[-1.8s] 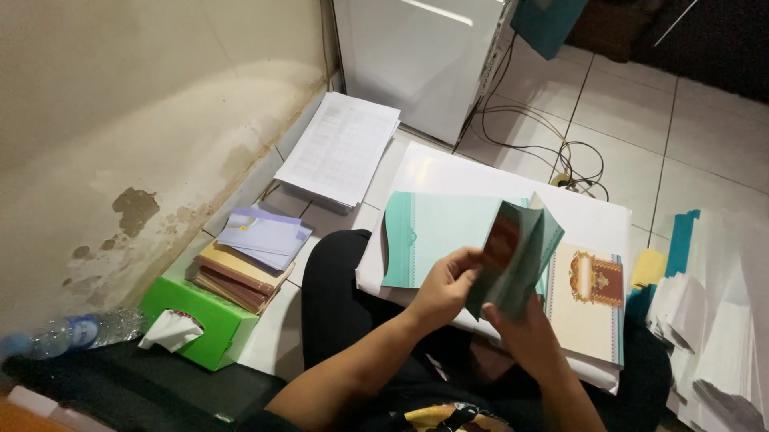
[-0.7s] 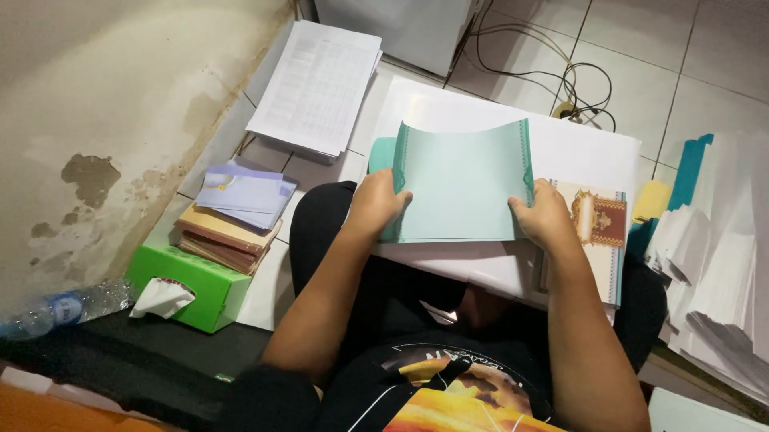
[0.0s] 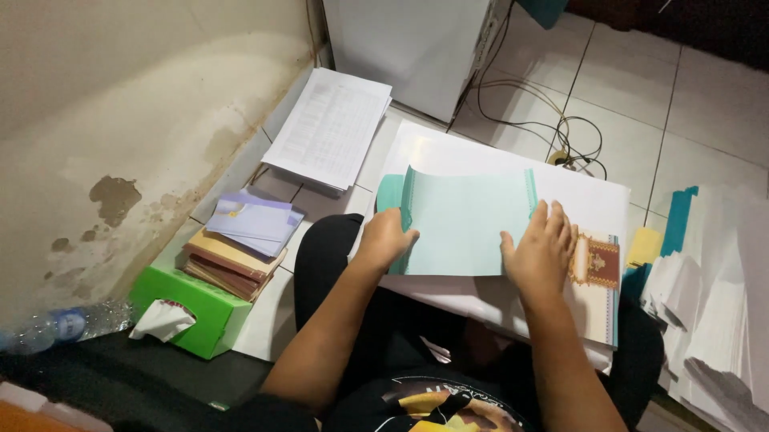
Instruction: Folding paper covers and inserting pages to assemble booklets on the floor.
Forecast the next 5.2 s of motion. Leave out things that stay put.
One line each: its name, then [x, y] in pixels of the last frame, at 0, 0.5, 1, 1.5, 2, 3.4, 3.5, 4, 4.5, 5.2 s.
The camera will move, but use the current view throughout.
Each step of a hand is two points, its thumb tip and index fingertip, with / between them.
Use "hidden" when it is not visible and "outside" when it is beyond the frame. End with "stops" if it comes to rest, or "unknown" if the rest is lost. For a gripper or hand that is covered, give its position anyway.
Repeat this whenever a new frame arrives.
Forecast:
teal-lined ornate paper cover: [592, 284] [592, 284] [592, 284] [592, 284] [592, 284] [592, 284] [592, 284] [592, 284] [580, 283] [579, 248]
left hand: [416, 235]/[397, 223] [386, 215]/[369, 183] [422, 214]/[403, 186] [427, 208]/[409, 181] [430, 206]/[422, 181] [454, 227]/[433, 196] [462, 224]/[435, 191] [477, 220]/[468, 189] [469, 228]/[469, 202] [484, 234]/[490, 223]
right hand: [503, 237]/[533, 210] [446, 234]/[459, 207] [444, 230]/[458, 203] [449, 220]/[457, 194] [457, 194]/[463, 171] [477, 221]/[504, 200] [479, 223]/[505, 201] [526, 252]/[534, 231] [530, 291]/[592, 267] [608, 266]/[610, 289]

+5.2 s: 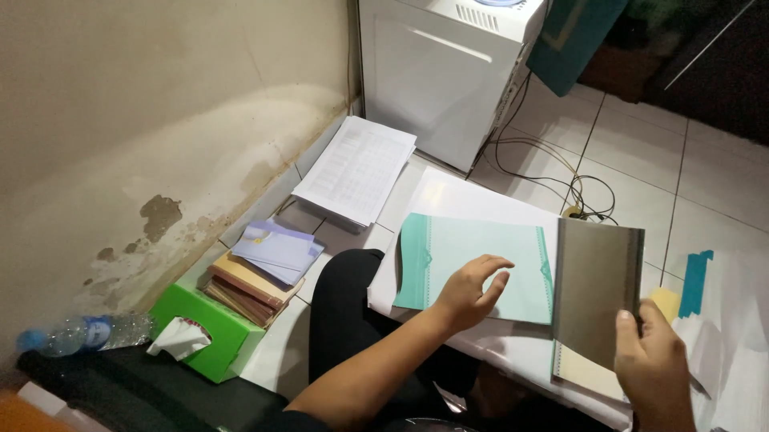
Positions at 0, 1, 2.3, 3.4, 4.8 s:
teal-lined ornate paper cover: [597, 294] [513, 277] [489, 260] [483, 263] [478, 266]
left hand: [503, 273]/[509, 263] [492, 268]/[488, 248] [434, 257]/[421, 252] [431, 260]/[415, 252] [457, 240]/[443, 215]
right hand: [626, 313]/[629, 336] [533, 306]/[526, 294] [546, 279]/[554, 280] [474, 273]/[488, 248] [471, 267]/[480, 239]

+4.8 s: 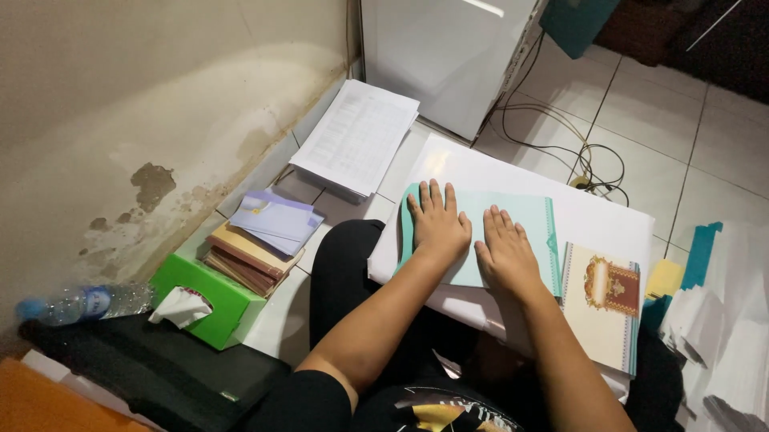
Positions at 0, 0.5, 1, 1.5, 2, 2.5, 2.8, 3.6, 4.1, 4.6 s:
right hand: [475, 242]/[485, 214] [475, 223]/[482, 197] [472, 230]/[480, 203] [474, 225]/[485, 201] [473, 233]/[481, 206] [470, 224]/[484, 199] [475, 241]/[485, 215] [476, 235]/[487, 211] [476, 211]/[489, 191] [482, 249]/[493, 224]

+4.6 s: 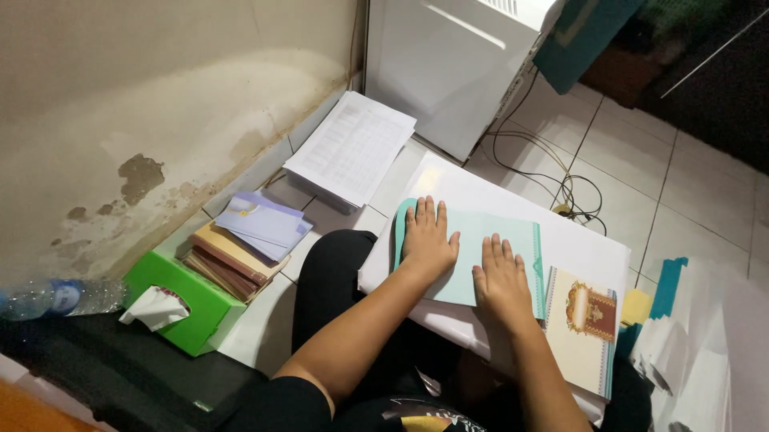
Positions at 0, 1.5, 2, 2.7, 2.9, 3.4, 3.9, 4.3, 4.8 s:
teal-lined ornate paper cover: [471, 259] [470, 256] [469, 257] [474, 255] [472, 258] [472, 257] [468, 257] [442, 253] [475, 254]
stack of unfolded teal covers: hidden hidden hidden hidden hidden hidden [468, 259] [442, 255] [475, 254]
left hand: [459, 233]/[441, 206] [451, 256]/[439, 227] [454, 235]/[431, 206] [491, 284]/[490, 253] [489, 256]/[491, 232] [457, 258]/[442, 228] [406, 239]/[388, 216] [386, 227]/[372, 214] [407, 231]/[403, 219]
right hand: [476, 265]/[487, 242] [479, 259]/[486, 234] [469, 247]/[476, 225] [505, 270]/[524, 251] [507, 271]/[522, 251] [505, 270]/[523, 250] [508, 266]/[539, 252] [484, 273]/[513, 256] [522, 252]/[524, 254]

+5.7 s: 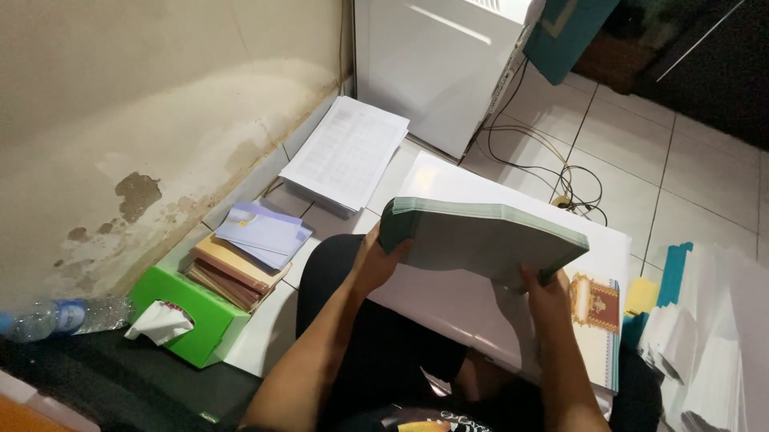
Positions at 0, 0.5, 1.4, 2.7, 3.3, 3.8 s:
teal-lined ornate paper cover: [481, 245] [460, 252] stops
stack of unfolded teal covers: [481, 236] [460, 254] stops
left hand: [413, 237]/[403, 222] [407, 242]/[388, 233] [436, 236]/[423, 212] [441, 236]/[420, 212] [561, 359]/[556, 330] [560, 343]/[556, 342]
right hand: [518, 264]/[529, 266] [500, 257]/[520, 253] [446, 253]/[460, 228] [514, 287]/[524, 267] [588, 334]/[610, 324] [601, 335]/[621, 329]

